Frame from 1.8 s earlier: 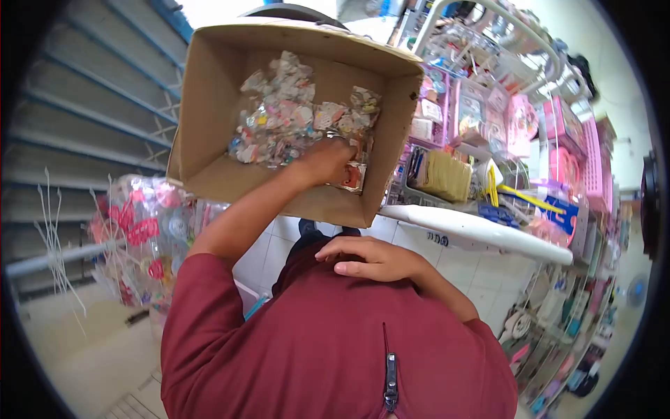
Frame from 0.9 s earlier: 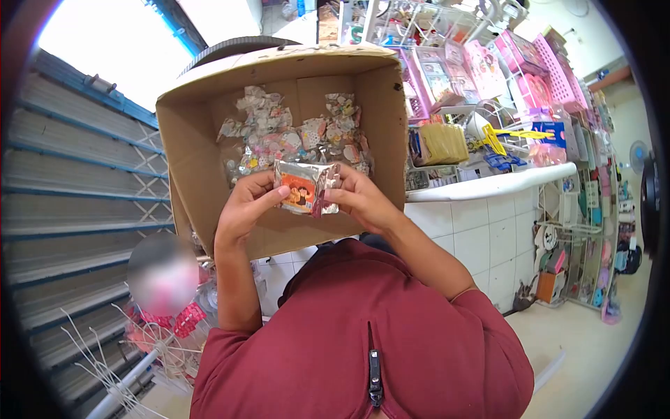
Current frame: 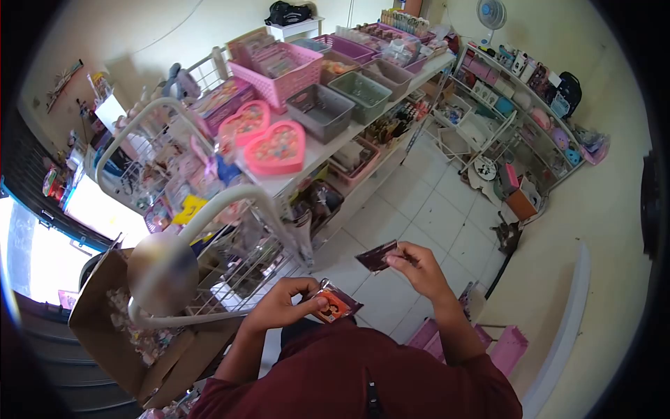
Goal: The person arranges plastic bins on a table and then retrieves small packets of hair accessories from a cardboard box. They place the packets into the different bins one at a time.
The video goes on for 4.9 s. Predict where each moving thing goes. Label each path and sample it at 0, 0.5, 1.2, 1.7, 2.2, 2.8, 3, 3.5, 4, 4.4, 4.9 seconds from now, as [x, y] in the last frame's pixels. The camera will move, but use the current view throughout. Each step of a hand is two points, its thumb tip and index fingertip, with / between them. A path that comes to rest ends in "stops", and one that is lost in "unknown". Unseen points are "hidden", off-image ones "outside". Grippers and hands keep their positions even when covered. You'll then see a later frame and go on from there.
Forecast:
foil packet with orange label: [334, 304] [359, 208] [345, 110] [347, 25] [314, 47] hidden hidden hidden hidden hidden hidden
foil packet with yellow label: [378, 257] [385, 72] [328, 29] hidden hidden hidden hidden hidden hidden hidden hidden
left hand: [323, 305]/[315, 307] [354, 207]/[345, 210] [345, 97]/[339, 108] [364, 71]/[352, 73] [367, 81]/[354, 85] [355, 285]/[354, 292] [384, 349]/[388, 354] [304, 358]/[312, 350] [167, 332]/[165, 325] [158, 330]/[156, 328] [129, 349]/[130, 343]
right hand: [388, 260]/[387, 259] [398, 72]/[397, 71] [322, 24]/[311, 24] [350, 21]/[345, 24] [320, 39]/[316, 39] [413, 134]/[404, 142] [373, 228]/[373, 228] [329, 273]/[333, 272] [294, 295]/[298, 294] [257, 329]/[261, 324] [132, 345]/[132, 333]

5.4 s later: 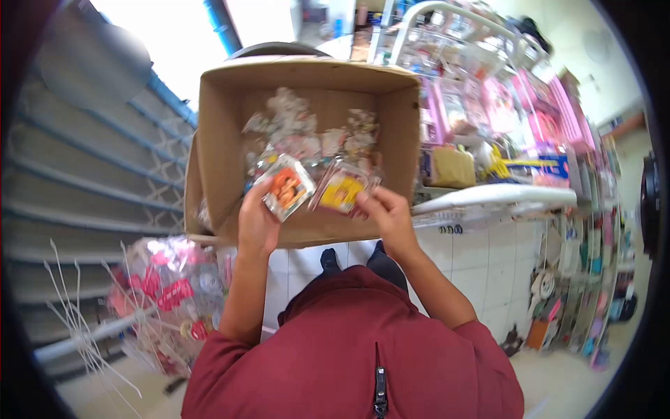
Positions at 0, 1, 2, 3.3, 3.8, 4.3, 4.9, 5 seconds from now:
foil packet with orange label: [286, 188] [490, 276] [525, 225] [569, 121] [569, 121] hidden hidden hidden
foil packet with yellow label: [343, 191] [553, 294] [580, 116] hidden hidden hidden hidden hidden
left hand: [267, 179]/[280, 174] [555, 279]/[550, 283] [590, 208]/[587, 206] [610, 205]/[605, 192] [608, 208]/[602, 197] [524, 251]/[516, 250] [420, 338]/[413, 335] [421, 334]/[416, 332]
right hand: [364, 196]/[356, 201] [557, 300]/[556, 299] [586, 112]/[581, 106] [576, 116]/[571, 110] [578, 125]/[570, 109] [624, 181]/[625, 164] [464, 282]/[457, 275] [456, 293]/[446, 286]

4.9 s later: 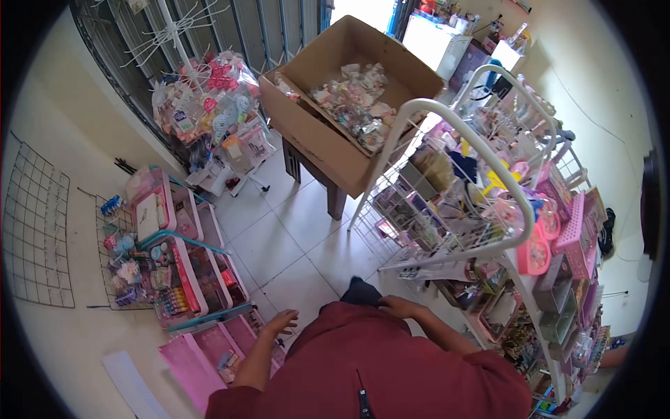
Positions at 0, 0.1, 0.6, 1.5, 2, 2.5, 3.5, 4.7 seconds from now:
foil packet with orange label: hidden hidden hidden hidden hidden hidden [382, 142] [605, 302]
foil packet with yellow label: hidden hidden hidden hidden hidden hidden [356, 157] [538, 326]
left hand: [299, 313]/[297, 313] [304, 312]/[302, 314] [302, 142]/[303, 151] [331, 86]/[332, 85] [325, 90]/[326, 88] [325, 88]/[325, 88] [357, 154]/[362, 152] [539, 319]/[541, 316]
right hand: [379, 306]/[380, 299] [365, 295]/[363, 286] [330, 141]/[331, 132] [377, 137]/[381, 133] [371, 118]/[374, 116] [374, 131]/[377, 134] [377, 153]/[390, 149] [612, 302]/[614, 295]

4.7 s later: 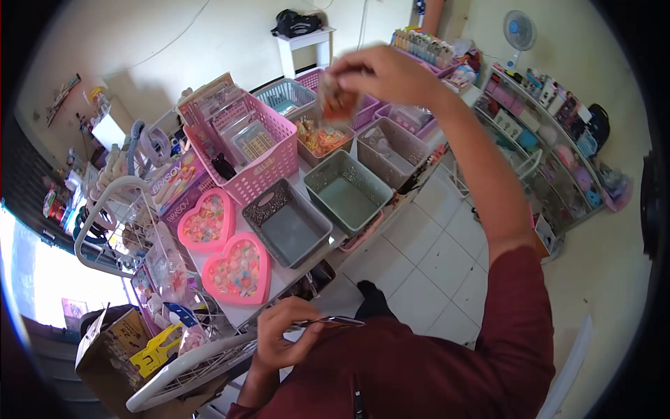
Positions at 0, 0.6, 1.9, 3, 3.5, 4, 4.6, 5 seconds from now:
foil packet with orange label: [338, 101] [312, 72] hidden hidden hidden hidden hidden hidden
foil packet with yellow label: [330, 324] [332, 214] [317, 76] hidden hidden hidden hidden hidden
bag of neon hair bands: hidden hidden hidden [171, 370] [172, 371] [164, 364] [128, 408] [131, 401]
left hand: [319, 322]/[314, 318] [316, 231]/[304, 238] [394, 264]/[397, 257] outside [162, 394]/[159, 388] [141, 378]/[141, 373] [114, 416]/[112, 411] [115, 411]/[113, 405]
right hand: [340, 86]/[329, 78] [314, 97]/[298, 98] [465, 126]/[442, 119] [269, 399]/[269, 393] outside outside [170, 375]/[172, 372] [123, 405]/[127, 405]

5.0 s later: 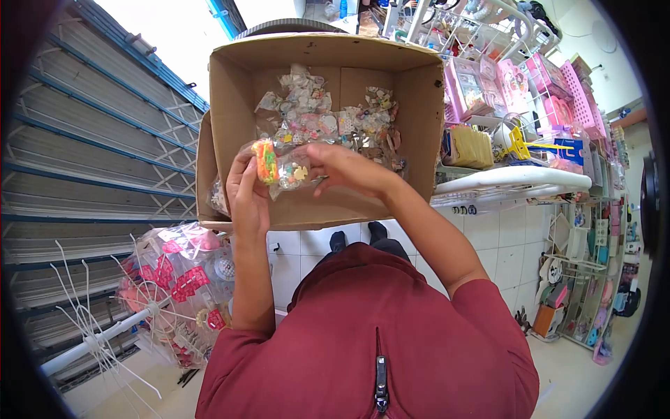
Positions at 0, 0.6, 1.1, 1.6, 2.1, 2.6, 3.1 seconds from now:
bag of neon hair bands: [265, 162] [228, 168] [227, 174] [239, 176] [429, 233] [543, 266] [569, 227]
foil packet with green label: hidden hidden hidden [359, 151] [506, 270] [558, 302] [594, 251]
left hand: [249, 160]/[255, 146] [211, 173]/[211, 160] [204, 181]/[204, 168] [228, 175]/[219, 153] [492, 263]/[493, 216] [572, 281]/[574, 269] [596, 231]/[596, 221]
right hand: [308, 157]/[297, 162] [368, 162]/[372, 157] [372, 155]/[374, 152] [373, 153]/[369, 143] [506, 277]/[512, 262] [561, 305]/[562, 302] [594, 254]/[597, 248]

